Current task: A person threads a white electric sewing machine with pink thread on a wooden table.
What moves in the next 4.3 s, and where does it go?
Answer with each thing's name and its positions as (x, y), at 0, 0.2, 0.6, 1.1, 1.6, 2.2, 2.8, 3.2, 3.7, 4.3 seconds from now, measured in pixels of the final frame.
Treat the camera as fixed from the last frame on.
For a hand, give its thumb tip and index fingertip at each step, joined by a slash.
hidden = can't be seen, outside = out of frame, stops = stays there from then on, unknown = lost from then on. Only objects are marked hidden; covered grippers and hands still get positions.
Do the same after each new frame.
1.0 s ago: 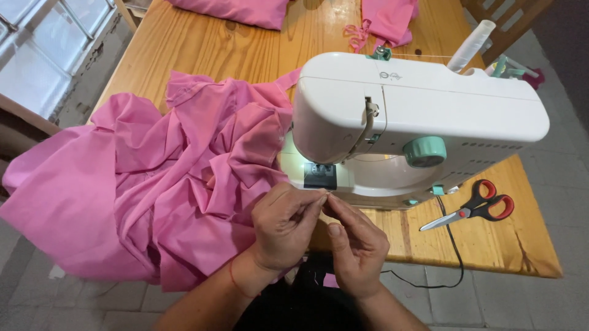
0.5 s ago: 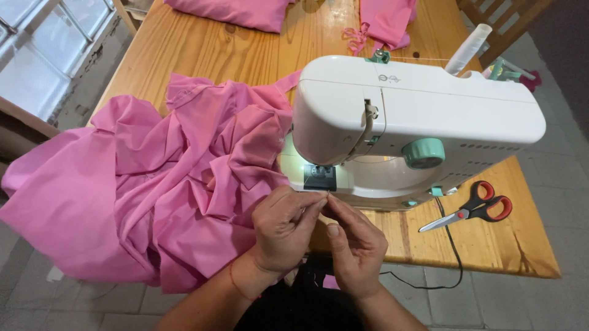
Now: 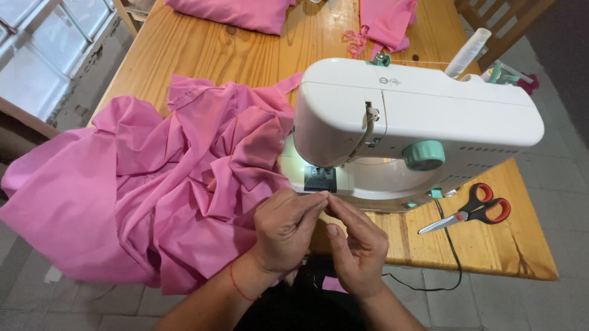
pink sewing thread: (329, 191) (328, 189) (333, 169) (333, 168) (334, 168) (333, 168) (334, 167) (334, 167) (330, 167) (305, 151)
left hand: (322, 200)/(325, 194) (321, 196)/(325, 189) (330, 180)/(324, 168) (329, 180)/(323, 168) (328, 181)/(321, 169) (328, 180)/(321, 169) (327, 179)/(321, 173) (327, 179)/(320, 173) (329, 182)/(317, 177) (295, 144)/(298, 135)
right hand: (330, 226)/(329, 200) (327, 221)/(328, 194) (342, 179)/(333, 167) (341, 179)/(334, 174) (344, 179)/(340, 179) (340, 178)/(336, 172) (341, 177)/(337, 172) (343, 179)/(341, 179) (341, 169)/(349, 186) (346, 166)/(350, 179)

